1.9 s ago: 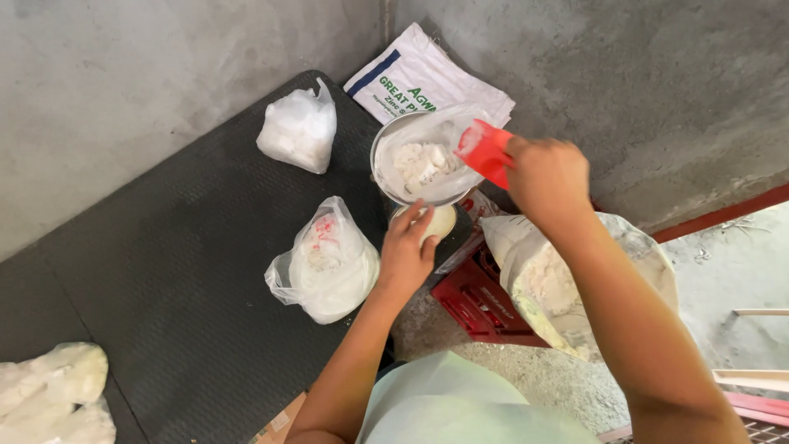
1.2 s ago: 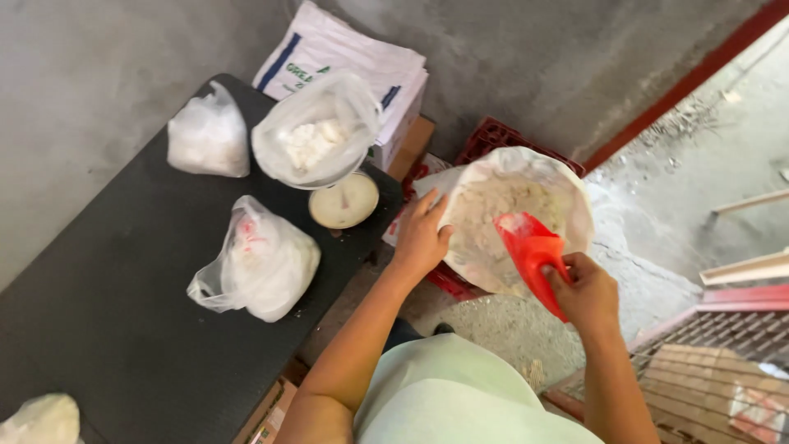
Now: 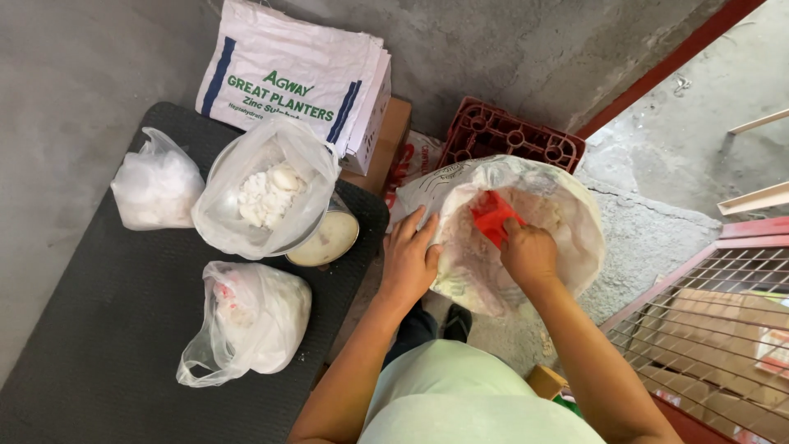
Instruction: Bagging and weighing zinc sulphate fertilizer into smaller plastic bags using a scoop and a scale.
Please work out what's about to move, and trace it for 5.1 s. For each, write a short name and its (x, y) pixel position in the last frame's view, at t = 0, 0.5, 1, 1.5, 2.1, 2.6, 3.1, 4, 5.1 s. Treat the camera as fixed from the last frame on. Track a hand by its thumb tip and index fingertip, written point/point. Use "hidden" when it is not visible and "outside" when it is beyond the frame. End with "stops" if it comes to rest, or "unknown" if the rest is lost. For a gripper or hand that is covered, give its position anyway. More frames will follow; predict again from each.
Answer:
red plastic scoop: (496, 220) (481, 227) (494, 244) (512, 277) (361, 254) (290, 220) (464, 281) (500, 267) (492, 254)
left hand: (439, 249)/(435, 215) (439, 240)/(439, 209) (445, 242)/(442, 210) (442, 276)/(438, 246) (318, 280)/(306, 255) (298, 280)/(290, 255) (396, 299)/(388, 268) (433, 271)/(424, 236) (433, 261)/(433, 230)
right hand: (506, 240)/(511, 231) (494, 244)/(497, 232) (508, 260)/(518, 248) (534, 296)/(538, 289) (393, 269)/(402, 256) (315, 231)/(312, 227) (485, 289)/(492, 285) (515, 281)/(522, 265) (506, 270)/(516, 260)

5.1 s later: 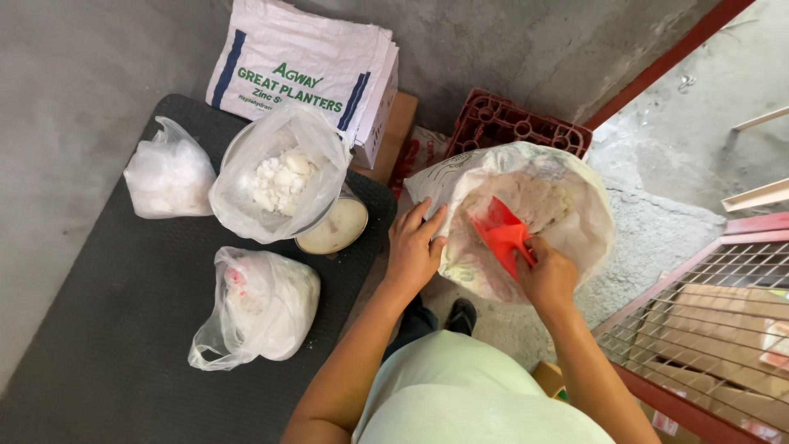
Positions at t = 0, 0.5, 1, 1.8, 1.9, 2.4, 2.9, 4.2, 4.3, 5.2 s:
red plastic scoop: (503, 236) (510, 265) (432, 306) (227, 313) (247, 323) (480, 283) (475, 279) (412, 349) stops
small clear plastic bag of white powder: (280, 176) (280, 176) (280, 176) (280, 176) (280, 176) (280, 176) (280, 176) (231, 212) (242, 219) (305, 186)
left hand: (443, 241)/(444, 208) (452, 238)/(446, 205) (378, 261)/(360, 234) (295, 283)/(273, 255) (316, 280)/(300, 251) (437, 270)/(426, 234) (421, 272)/(407, 242) (225, 242)/(209, 219) (238, 231)/(225, 206) (305, 165)/(314, 160)
right hand: (517, 252)/(527, 243) (533, 269)/(543, 262) (483, 276)/(493, 265) (340, 220)/(347, 207) (359, 232)/(370, 221) (516, 265)/(521, 263) (490, 253)/(495, 228) (243, 221)/(221, 192) (234, 205)/(215, 194) (383, 64)/(388, 61)

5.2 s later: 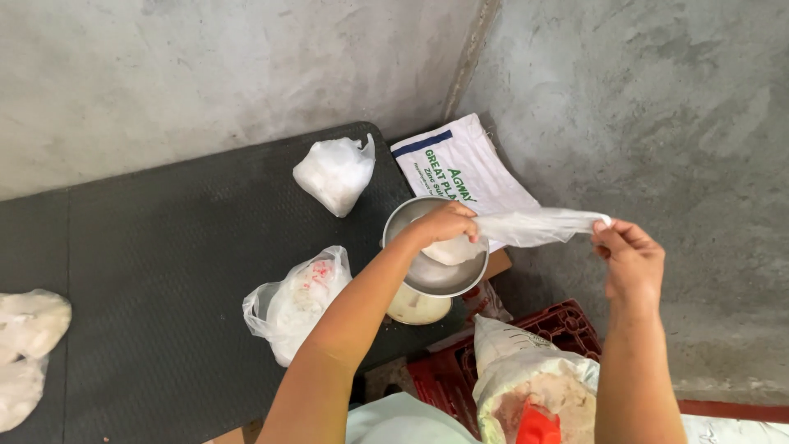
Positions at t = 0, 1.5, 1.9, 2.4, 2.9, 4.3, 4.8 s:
small clear plastic bag of white powder: (459, 244) (417, 228) (430, 223) (428, 234) (430, 240) (330, 313) outside
left hand: (473, 233)/(476, 233) (409, 211)/(418, 199) (424, 213)/(428, 212) (429, 227)/(425, 218) (427, 229)/(425, 222) (305, 315)/(297, 311) outside
right hand: (599, 223)/(604, 224) (436, 236)/(443, 225) (429, 227)/(430, 215) (439, 225)/(441, 220) (437, 230)/(442, 228) (343, 294)/(344, 289) outside/(89, 442)

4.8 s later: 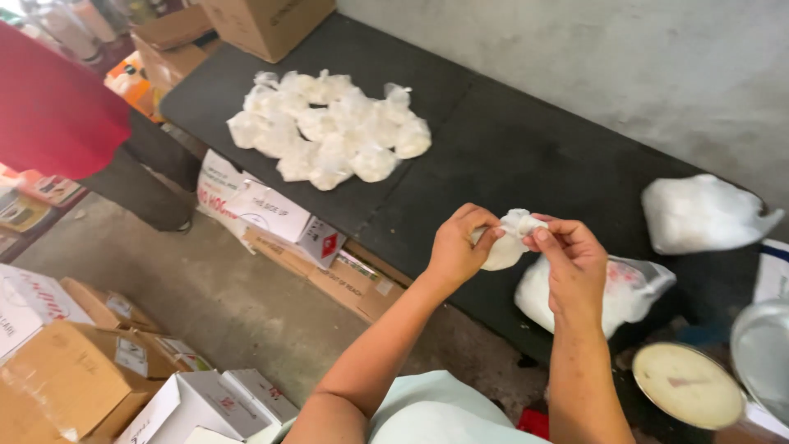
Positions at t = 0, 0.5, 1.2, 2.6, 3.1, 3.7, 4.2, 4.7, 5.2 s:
small clear plastic bag of white powder: (505, 243) (357, 202) (333, 179) (347, 184) stops
empty clear plastic bag: hidden hidden hidden hidden hidden (554, 278) (556, 276) (546, 258) (583, 244)
left hand: (501, 231)/(496, 226) (348, 193)/(344, 190) (321, 171)/(319, 170) (409, 223)/(409, 201) (515, 260)/(523, 241) (546, 296)/(554, 290) (566, 270)/(575, 269) (545, 258)/(547, 256) (575, 226)/(576, 224)
right hand: (542, 230)/(543, 228) (371, 186)/(372, 183) (337, 169)/(337, 167) (421, 218)/(422, 213) (516, 254)/(518, 249) (561, 306)/(582, 292) (547, 313)/(563, 299) (549, 306)/(564, 289) (570, 265)/(624, 243)

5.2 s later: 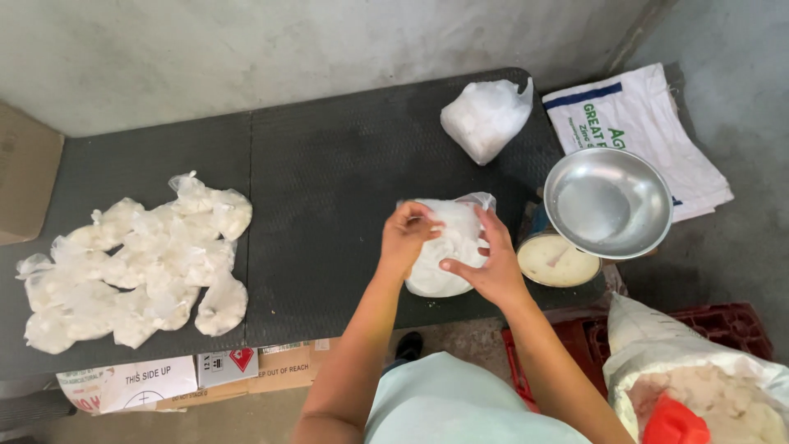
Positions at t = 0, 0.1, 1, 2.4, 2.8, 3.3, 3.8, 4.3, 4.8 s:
empty clear plastic bag: (446, 231) (444, 230) (477, 226) (449, 237) (451, 226) (445, 227) (460, 235) (436, 226) (452, 222)
left hand: (431, 217)/(430, 216) (439, 217)/(436, 218) (431, 217)/(428, 210) (417, 222)/(414, 224) (431, 225)/(427, 226) (413, 239)/(410, 224) (436, 245)/(431, 230) (404, 237)/(406, 216) (436, 225)/(411, 211)
right hand: (447, 260)/(475, 209) (452, 250)/(470, 218) (518, 204)/(511, 197) (476, 224)/(474, 233) (448, 229)/(470, 198) (464, 235)/(463, 220) (477, 227)/(473, 222) (445, 251)/(438, 237) (446, 243)/(466, 217)

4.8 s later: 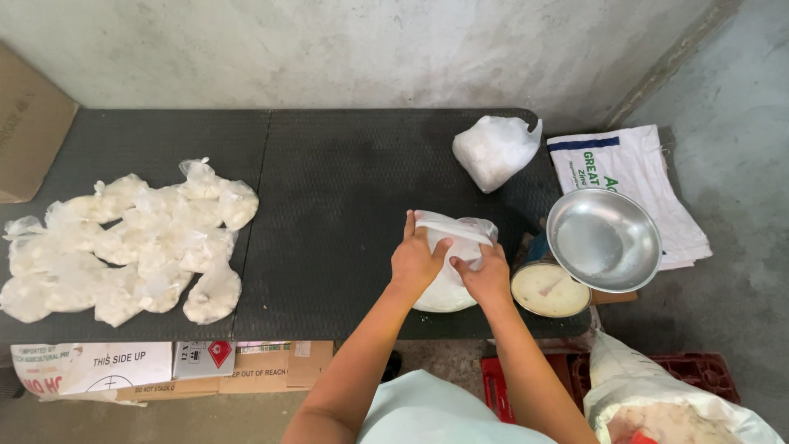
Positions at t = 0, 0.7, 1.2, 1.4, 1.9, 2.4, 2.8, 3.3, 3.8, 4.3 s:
empty clear plastic bag: (452, 244) (451, 239) (507, 232) (563, 236) (583, 227) (560, 233) (573, 247) (601, 237) stops
large open white fertilizer sack: (666, 407) (666, 407) (666, 407) (666, 407) (666, 407) (666, 407) (666, 407) (666, 407) (666, 407) outside
left hand: (445, 242)/(421, 226) (409, 247)/(427, 221) (473, 221)/(493, 206) (533, 219)/(555, 205) (587, 226)/(597, 205) (575, 217)/(585, 202) (593, 242)/(612, 216) (611, 317)/(636, 300) (683, 394)/(681, 366) (652, 375)/(625, 362)
right hand: (453, 260)/(474, 238) (463, 267)/(483, 243) (526, 246)/(564, 197) (580, 260)/(639, 218) (615, 252)/(642, 222) (592, 260)/(610, 233) (581, 282)/(612, 268) (605, 350)/(633, 340) outside outside

